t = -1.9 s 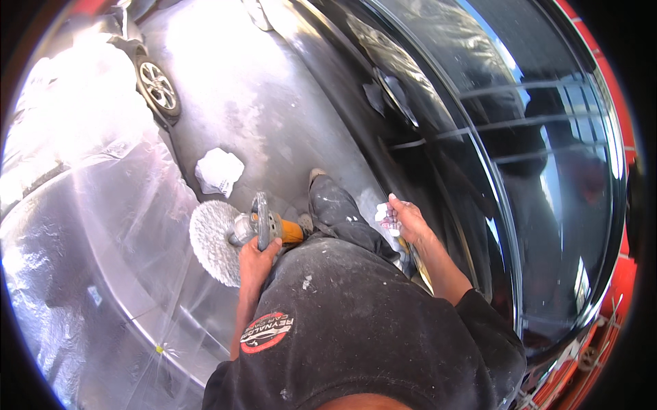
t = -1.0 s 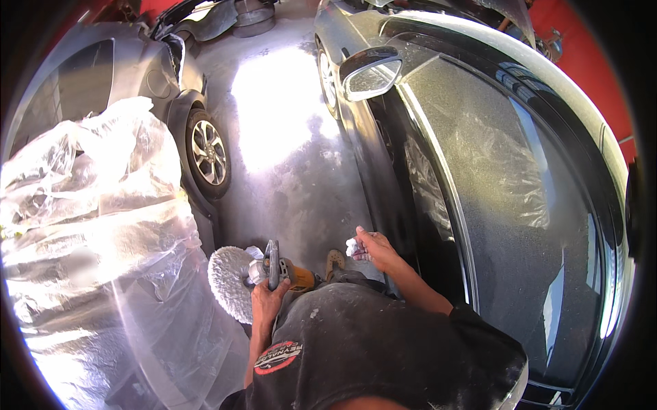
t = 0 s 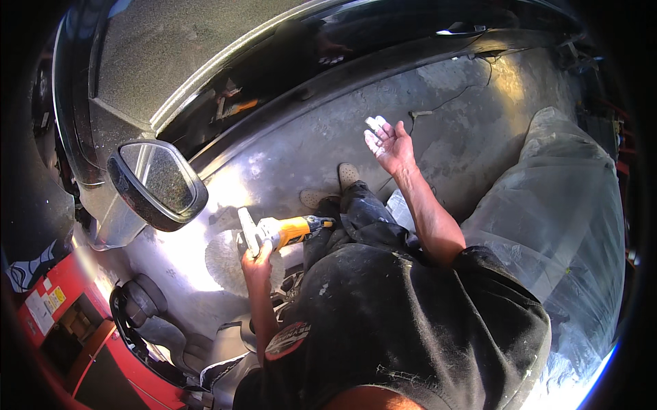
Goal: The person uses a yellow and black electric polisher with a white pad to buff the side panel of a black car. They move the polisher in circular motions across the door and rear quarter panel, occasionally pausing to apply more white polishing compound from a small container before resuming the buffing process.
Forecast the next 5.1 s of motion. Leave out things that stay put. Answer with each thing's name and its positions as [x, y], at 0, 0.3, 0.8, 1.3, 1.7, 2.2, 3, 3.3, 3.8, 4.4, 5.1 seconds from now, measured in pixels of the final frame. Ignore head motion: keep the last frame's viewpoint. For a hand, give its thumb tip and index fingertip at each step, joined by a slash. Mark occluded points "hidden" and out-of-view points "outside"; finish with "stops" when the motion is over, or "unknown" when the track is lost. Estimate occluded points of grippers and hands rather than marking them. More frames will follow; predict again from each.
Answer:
yellow and black electric polisher with white wool pad: [267, 237] [250, 234] [226, 231] [232, 222] [254, 201] [263, 190] [270, 176] [268, 177] [262, 177] [258, 182] [258, 181]
left hand: [270, 243]/[270, 245] [253, 247]/[251, 246] [236, 245]/[234, 244] [239, 236]/[237, 236] [264, 216]/[259, 221] [271, 204]/[267, 203] [274, 186]/[270, 187] stops
right hand: [400, 122]/[376, 118] [334, 110]/[317, 106] [248, 142]/[241, 141] [262, 145]/[267, 133] [278, 138]/[275, 128] [310, 118]/[310, 109] [356, 95]/[364, 86] [348, 101]/[355, 87] [248, 149]/[252, 129] [223, 178]/[206, 169] [229, 168]/[215, 160]

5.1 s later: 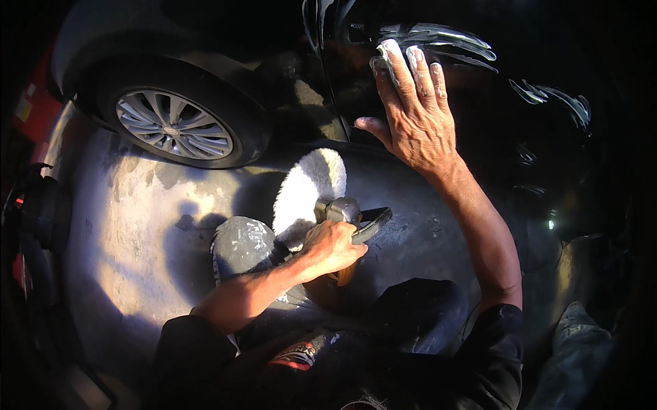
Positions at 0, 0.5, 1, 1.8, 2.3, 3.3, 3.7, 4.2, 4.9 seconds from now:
yellow and black electric polisher with white wool pad: [337, 217] [334, 214] [353, 224] [354, 235] [361, 229] [448, 242] [481, 215] [432, 214] [431, 204]
left hand: [362, 248]/[348, 243] [360, 246]/[347, 240] [358, 260]/[349, 252] [355, 264]/[348, 254] [358, 265]/[347, 256] [419, 247]/[416, 253] [502, 230]/[504, 226] [449, 232]/[452, 232] [451, 220]/[453, 218]
right hand: [356, 122]/[369, 67] [369, 190]/[368, 170] [471, 92]/[522, 77] [515, 77]/[548, 59] [440, 129]/[474, 99] [428, 256]/[409, 221] [412, 283]/[422, 242] [376, 285]/[396, 255] [374, 273]/[391, 252]

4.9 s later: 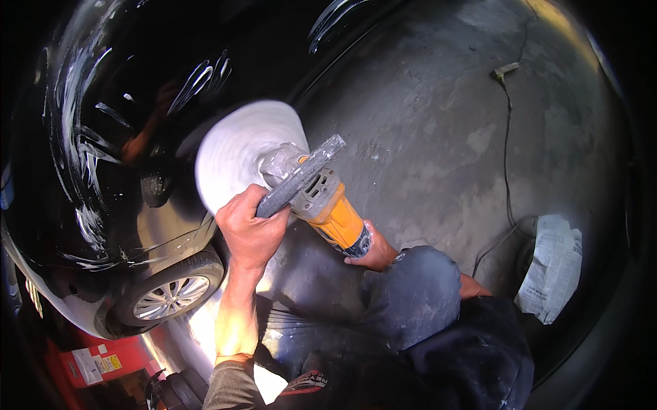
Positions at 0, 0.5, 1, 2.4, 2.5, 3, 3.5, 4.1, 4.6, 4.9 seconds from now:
yellow and black electric polisher with white wool pad: [293, 178] [348, 118] [394, 76] [395, 73] [380, 78] [282, 200] [227, 269] [247, 202] [306, 123] [240, 199]
left hand: [277, 200]/[268, 203] [344, 114]/[337, 115] [396, 53]/[393, 49] [406, 50]/[396, 51] [395, 65]/[385, 65] [263, 229]/[255, 247] [223, 298]/[219, 312] [226, 244]/[216, 265] [288, 155]/[272, 160] [225, 257]/[214, 268]
right hand: [345, 262]/[350, 224] [359, 231]/[373, 195] [379, 191]/[397, 158] [385, 186]/[400, 152] [382, 194]/[398, 160] [351, 260]/[351, 222] [313, 272]/[300, 240] [325, 254]/[325, 212] [337, 224]/[352, 180] [322, 246]/[320, 204]

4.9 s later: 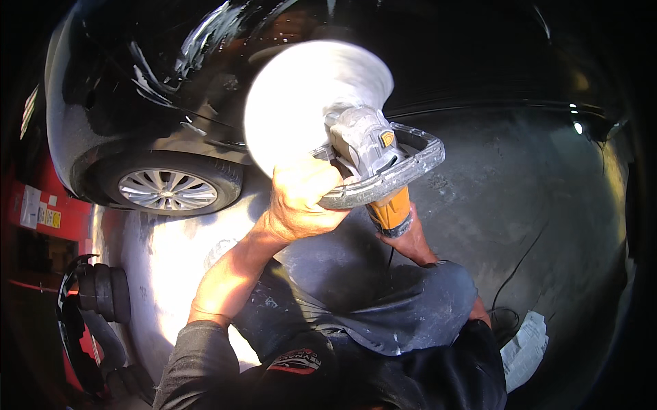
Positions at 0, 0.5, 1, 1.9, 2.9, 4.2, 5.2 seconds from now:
yellow and black electric polisher with white wool pad: [361, 147] [262, 178] [381, 120] [225, 182] [193, 133] [260, 61] [175, 150]
left hand: [348, 187]/[334, 190] [235, 216]/[225, 230] [370, 153]/[343, 159] [189, 228]/[177, 237] [130, 171]/[115, 188] [150, 124]/[116, 136] [121, 189]/[110, 206]
right hand: [377, 234]/[398, 200] [340, 237]/[347, 197] [377, 227]/[406, 189] [332, 232]/[334, 190] [310, 228]/[322, 163] [335, 231]/[362, 164] [297, 237]/[301, 167]

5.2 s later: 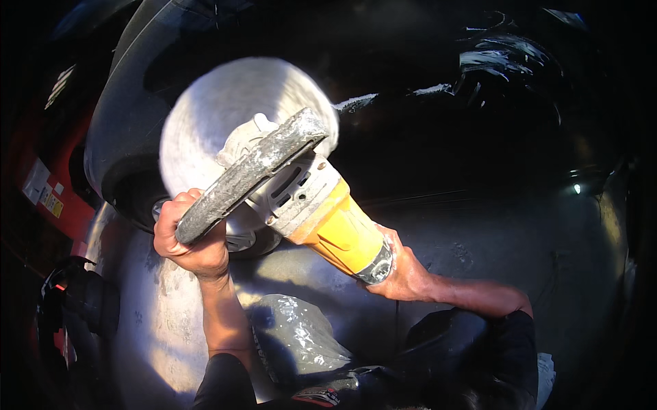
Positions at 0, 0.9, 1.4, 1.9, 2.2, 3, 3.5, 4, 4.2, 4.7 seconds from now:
yellow and black electric polisher with white wool pad: [281, 182] [534, 148] [459, 147] [481, 153] [459, 162] [307, 161] [266, 154] [258, 165] [261, 187] [298, 213]
left hand: [225, 199]/[205, 213] [560, 123]/[561, 119] [513, 170]/[517, 164] [528, 127]/[531, 113] [518, 134]/[506, 109] [335, 119]/[306, 96] [283, 129]/[270, 107] [289, 163]/[301, 146] [300, 191]/[310, 175] [342, 223]/[338, 205]
right hand: [362, 285]/[375, 224] [457, 260]/[485, 222] [439, 268]/[460, 222] [444, 278]/[468, 247] [394, 306]/[415, 295] [177, 304]/[257, 296] [131, 239]/[192, 258] [136, 234]/[182, 255] [148, 245]/[190, 263] [209, 255]/[231, 260]

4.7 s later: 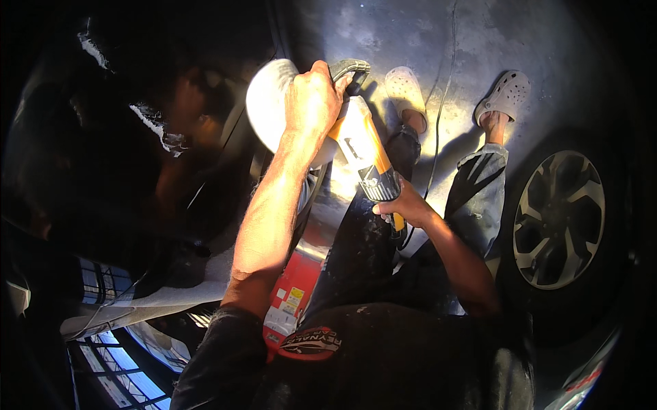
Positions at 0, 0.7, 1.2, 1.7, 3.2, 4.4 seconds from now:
yellow and black electric polisher with white wool pad: [335, 123] [300, 197] [270, 256] [258, 234] [235, 222] [196, 189]
left hand: [349, 79]/[325, 80] [315, 186]/[285, 184] [271, 294]/[248, 307] [255, 292]/[223, 304] [192, 301]/[174, 314] [167, 314]/[148, 336]
right hand: [375, 210]/[377, 183] [375, 277]/[378, 228] [368, 303]/[365, 259] [363, 293]/[370, 241] [363, 282]/[370, 227] [363, 255]/[374, 189]

